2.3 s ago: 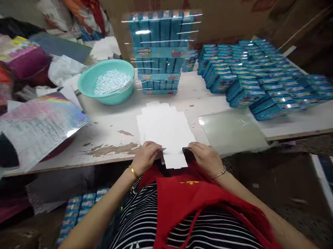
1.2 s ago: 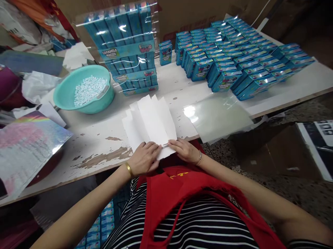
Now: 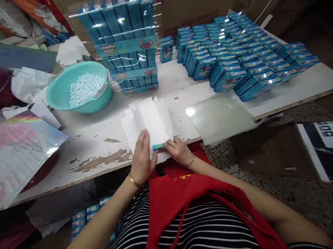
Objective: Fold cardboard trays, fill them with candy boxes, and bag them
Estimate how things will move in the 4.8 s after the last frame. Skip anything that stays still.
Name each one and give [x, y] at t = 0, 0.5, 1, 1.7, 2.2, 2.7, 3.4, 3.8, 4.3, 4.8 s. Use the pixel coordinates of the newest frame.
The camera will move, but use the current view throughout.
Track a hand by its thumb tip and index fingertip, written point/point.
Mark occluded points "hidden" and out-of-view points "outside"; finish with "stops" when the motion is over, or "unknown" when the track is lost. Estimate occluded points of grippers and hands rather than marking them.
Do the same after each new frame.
blue and white cardboard tray: [155, 126] [157, 123] [155, 125] [157, 141] [151, 139] [151, 141] [152, 142] [155, 136] [152, 138] [150, 134]
left hand: [156, 150]/[153, 133] [162, 147]/[162, 147] [164, 146]/[164, 143] [163, 128]/[165, 127] [145, 131]/[144, 127] [142, 129]/[144, 129] [143, 128]/[146, 129] [142, 125]/[145, 127] [141, 128]/[146, 126] [146, 137]/[145, 138]
right hand: [166, 146]/[163, 146] [168, 148]/[173, 135] [166, 135]/[169, 119] [168, 129]/[158, 124] [161, 138]/[159, 127] [164, 129]/[162, 129] [163, 129]/[160, 130] [159, 123]/[157, 124] [161, 150]/[164, 148] [157, 143]/[158, 133]

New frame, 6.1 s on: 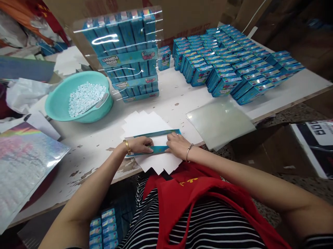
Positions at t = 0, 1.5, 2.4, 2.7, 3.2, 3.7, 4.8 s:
blue and white cardboard tray: [155, 142] [165, 140] [166, 131] [165, 131] [163, 131] [162, 127] hidden
left hand: [152, 152]/[152, 151] [158, 160]/[163, 157] [167, 151]/[166, 137] [167, 147]/[156, 133] [171, 152]/[174, 152] [171, 147]/[165, 152] [187, 70]/[191, 63]
right hand: [165, 150]/[169, 147] [177, 153]/[176, 153] [177, 147]/[172, 142] [175, 155]/[170, 144] [173, 150]/[172, 152] [173, 140]/[172, 123] unknown

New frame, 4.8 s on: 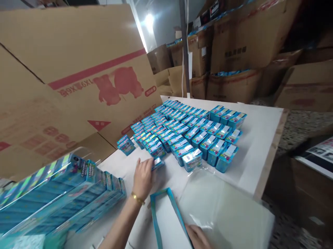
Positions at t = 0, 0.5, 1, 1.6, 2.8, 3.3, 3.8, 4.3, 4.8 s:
blue and white cardboard tray: hidden hidden [171, 232] outside [177, 231] [171, 232] [168, 229] [172, 232] [173, 237]
bunch of blue candy boxes: [126, 145] [130, 147] [133, 149] [168, 215] [168, 193] [162, 193] stops
bunch of blue candy boxes: [155, 147] [155, 147] [155, 147] [155, 147] [155, 147] [157, 148] [156, 151] [114, 202] outside
left hand: [152, 167]/[153, 157] [132, 149]/[122, 137] [139, 150]/[121, 140] [171, 237]/[159, 189] [162, 211]/[168, 177] [165, 150]/[153, 133] [163, 159]/[156, 139] [129, 234]/[93, 188] outside/[166, 233]

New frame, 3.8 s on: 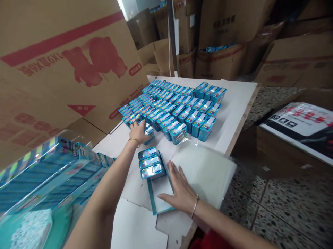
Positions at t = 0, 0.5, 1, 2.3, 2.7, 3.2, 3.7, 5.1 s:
blue and white cardboard tray: [159, 188] [162, 187] [161, 187] [161, 181] [148, 167] [148, 174] stops
bunch of blue candy boxes: [151, 163] [151, 163] [151, 163] [153, 160] [143, 148] stops
bunch of blue candy boxes: [145, 131] [109, 168] [159, 198] [159, 184] [147, 168] [147, 172] stops
clear plastic bag: [203, 173] [203, 173] [203, 173] [203, 173] [200, 173] [196, 172] [197, 178] [193, 189]
left hand: [152, 137]/[144, 121] [124, 190]/[85, 159] [161, 220]/[155, 187] [178, 214]/[166, 191] [161, 189]/[151, 172] [180, 233]/[177, 222] [188, 206]/[184, 199] [207, 214]/[204, 199]
right hand: [161, 195]/[170, 162] [169, 183]/[167, 165] [176, 191]/[166, 175] [187, 197]/[183, 179] [188, 190]/[183, 180] [185, 187]/[183, 179] [188, 187]/[182, 183] [207, 210]/[197, 189]

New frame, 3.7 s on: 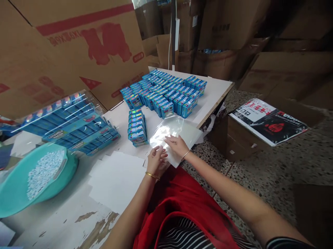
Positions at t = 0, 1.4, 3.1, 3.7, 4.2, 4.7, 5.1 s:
blue and white cardboard tray: [139, 135] [139, 135] hidden [132, 217] [130, 203] [128, 191] [127, 203]
bunch of blue candy boxes: [136, 118] [136, 118] hidden [129, 189] [128, 181] [128, 175] [130, 177]
bunch of blue candy boxes: [138, 133] [138, 133] hidden [130, 233] [125, 216] [122, 200] [121, 215]
clear plastic bag: [173, 138] [168, 141] [137, 146] [134, 165] [132, 158] [132, 153] [134, 157]
left hand: [163, 147]/[161, 148] [172, 146]/[172, 140] unknown
right hand: [165, 141]/[162, 141] [172, 143]/[170, 138] [135, 157]/[129, 154] [138, 166]/[139, 170] [135, 160]/[134, 163] [133, 158]/[131, 161] [142, 162]/[139, 158]

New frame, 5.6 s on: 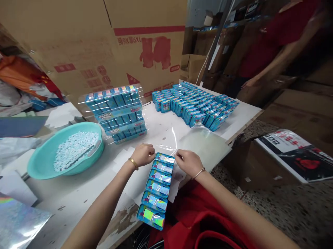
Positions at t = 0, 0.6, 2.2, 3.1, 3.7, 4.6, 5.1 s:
blue and white cardboard tray: [158, 192] [158, 192] [143, 230] [158, 188] [158, 179] [146, 165] [102, 90]
bunch of blue candy boxes: [162, 168] [162, 168] [130, 209] [168, 172] [169, 165] [160, 142] [111, 66]
bunch of blue candy boxes: [155, 203] [155, 203] [155, 241] [142, 188] [144, 180] [121, 157] [72, 72]
clear plastic bag: [165, 147] [166, 150] [141, 220] [155, 179] [155, 172] [141, 149] [94, 74]
left hand: [154, 154]/[152, 158] [153, 158]/[150, 163] outside [117, 203]/[123, 206] [133, 193]/[136, 184] [91, 145]/[90, 158] [30, 41]/[31, 51]
right hand: [176, 155]/[177, 160] [175, 165]/[177, 170] [175, 216]/[181, 223] [180, 165]/[183, 170] [182, 159]/[187, 165] [169, 112]/[175, 123] [115, 38]/[124, 41]

